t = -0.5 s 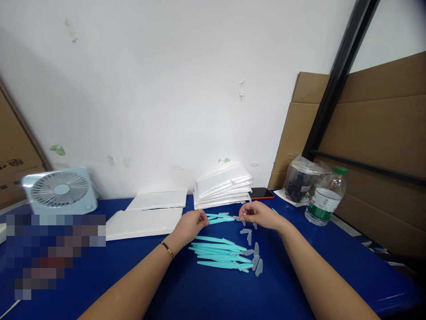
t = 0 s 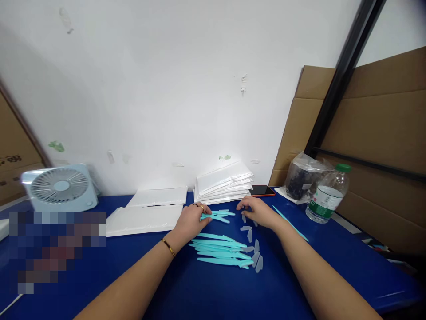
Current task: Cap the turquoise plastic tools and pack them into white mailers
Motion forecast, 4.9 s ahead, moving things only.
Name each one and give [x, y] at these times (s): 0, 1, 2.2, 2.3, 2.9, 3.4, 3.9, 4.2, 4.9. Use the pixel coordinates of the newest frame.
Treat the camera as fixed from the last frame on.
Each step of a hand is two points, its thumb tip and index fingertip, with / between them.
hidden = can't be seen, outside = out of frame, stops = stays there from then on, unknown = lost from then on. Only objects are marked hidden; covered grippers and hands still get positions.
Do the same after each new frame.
turquoise plastic tool: hidden hidden hidden hidden [214, 216] [207, 205] [209, 207] [213, 211] hidden
clear plastic cap: [244, 218] [232, 219] hidden hidden hidden hidden hidden hidden hidden
clear plastic cap: hidden hidden hidden hidden [205, 237] [205, 236] [231, 206] [230, 204] hidden
left hand: [211, 220]/[211, 216] [214, 219]/[212, 220] [224, 235]/[222, 228] [226, 248]/[223, 242] [215, 218]/[212, 220] [207, 208]/[205, 210] [208, 207]/[209, 213] [209, 210]/[211, 213] [221, 230]/[218, 223]
right hand: [243, 213]/[237, 212] [234, 219]/[231, 221] [256, 214]/[251, 213] [254, 212]/[250, 211] [239, 216]/[235, 217] [213, 234]/[208, 236] [231, 207]/[232, 205] [234, 199]/[233, 202] [239, 217]/[240, 216]

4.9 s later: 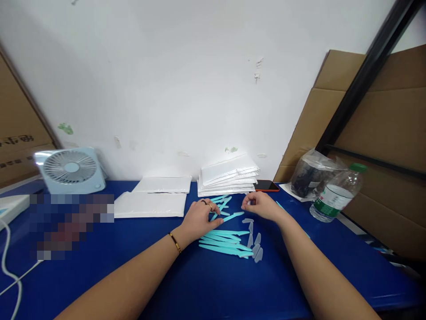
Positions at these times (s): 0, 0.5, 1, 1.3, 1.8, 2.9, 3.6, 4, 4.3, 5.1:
turquoise plastic tool: hidden [220, 233] [220, 233] [220, 235] [218, 213] hidden hidden hidden hidden hidden
turquoise plastic tool: hidden hidden hidden hidden [218, 236] [219, 232] [220, 225] [220, 224] [220, 207] hidden
turquoise plastic tool: hidden hidden hidden hidden hidden hidden [224, 242] [224, 242] [224, 242] [222, 226]
clear plastic cap: [248, 220] [243, 218] [231, 217] hidden hidden hidden hidden hidden hidden hidden
clear plastic cap: [251, 228] [251, 228] [251, 228] [250, 227] [238, 214] hidden hidden hidden hidden hidden
clear plastic cap: [250, 241] [250, 241] [250, 241] [250, 241] [250, 241] [247, 239] [237, 225] [235, 226] [233, 209] hidden
clear plastic cap: hidden [257, 239] [257, 239] [257, 239] [257, 239] [257, 239] [257, 239] [257, 239] [257, 239] [246, 230]
left hand: [223, 220]/[220, 213] [214, 216]/[213, 219] [217, 215]/[216, 217] [221, 230]/[218, 227] [214, 215]/[211, 216] [215, 233]/[214, 231] [214, 224]/[211, 230] [213, 222]/[211, 228] [219, 209]/[219, 209] [216, 224]/[214, 226]
right hand: [242, 209]/[243, 208] [244, 218]/[244, 217] [234, 217]/[232, 216] [255, 231]/[249, 224] [246, 218]/[243, 218] [250, 240]/[247, 234] [241, 229]/[241, 228] [239, 229]/[240, 229] [237, 212]/[235, 211] [248, 235]/[248, 232]

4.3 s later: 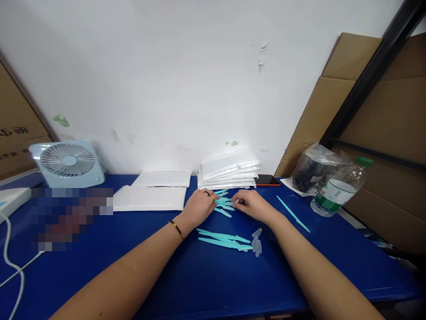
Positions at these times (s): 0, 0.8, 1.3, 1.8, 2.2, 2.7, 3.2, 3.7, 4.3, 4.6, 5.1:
turquoise plastic tool: [224, 236] [221, 221] [220, 205] hidden hidden hidden hidden hidden hidden hidden hidden
turquoise plastic tool: hidden [219, 237] [219, 237] [221, 224] [221, 224] [221, 221] [220, 222] [221, 221] hidden hidden hidden
turquoise plastic tool: [225, 244] [225, 244] [225, 244] [225, 244] [225, 244] [225, 244] [225, 244] [225, 244] [225, 244] [219, 225] [220, 222]
clear plastic cap: [257, 233] [245, 224] [238, 206] hidden hidden hidden hidden hidden hidden hidden hidden
clear plastic cap: [255, 242] [255, 242] [255, 242] [247, 225] [251, 225] [249, 216] [245, 218] [241, 224] hidden hidden hidden
clear plastic cap: [258, 249] [258, 249] [258, 249] [258, 249] [258, 249] [258, 249] [258, 249] [258, 249] [258, 249] [251, 238] [236, 222]
left hand: [218, 204]/[219, 203] [215, 218]/[213, 220] [217, 209]/[217, 207] [218, 222]/[214, 222] [218, 222]/[214, 222] [218, 224]/[214, 222] [219, 225]/[214, 222] [219, 223]/[214, 222] [224, 234]/[223, 222] [215, 226]/[215, 229] [214, 221]/[214, 225]
right hand: [236, 206]/[234, 206] [247, 229]/[248, 226] [242, 213]/[241, 211] [249, 229]/[248, 224] [253, 223]/[252, 222] [250, 221]/[247, 221] [249, 224]/[246, 218] [250, 228]/[248, 226] [258, 242]/[249, 232] [256, 241]/[252, 236] [242, 226]/[242, 225]

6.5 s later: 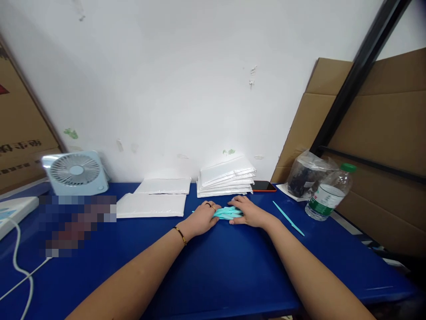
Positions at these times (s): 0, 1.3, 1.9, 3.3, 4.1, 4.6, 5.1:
white bubble mailer: [150, 205] [150, 205] [150, 205] [233, 273] [216, 279] [211, 215] [210, 207]
bunch of turquoise plastic tools: [226, 212] [223, 228] [259, 273] [339, 249] [284, 225] [266, 200] [240, 181]
left hand: [220, 218]/[223, 209] [235, 229]/[234, 229] [267, 316]/[240, 298] outside/[220, 271] [225, 293]/[235, 269] [237, 241]/[228, 192] [224, 209]/[214, 181]
right hand: [232, 224]/[227, 204] [216, 207]/[210, 202] [249, 281]/[246, 273] [326, 218]/[326, 235] [269, 210]/[264, 223] [254, 189]/[251, 196] [232, 194]/[229, 184]

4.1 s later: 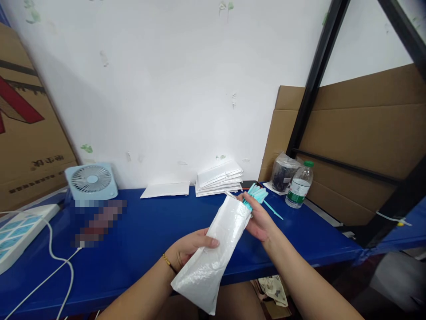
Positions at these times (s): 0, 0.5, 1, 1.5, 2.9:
white bubble mailer: [214, 253] [209, 208] [207, 202] [215, 187] [211, 220]
bunch of turquoise plastic tools: [253, 199] [247, 189] [227, 176] [230, 177] hidden
left hand: [218, 246]/[227, 238] [228, 223]/[220, 187] [218, 200]/[209, 180] [222, 198]/[210, 175] [203, 225]/[212, 222]
right hand: [246, 192]/[243, 202] [238, 183]/[237, 189] [222, 186]/[220, 180] [220, 166]/[220, 170] [223, 233]/[222, 232]

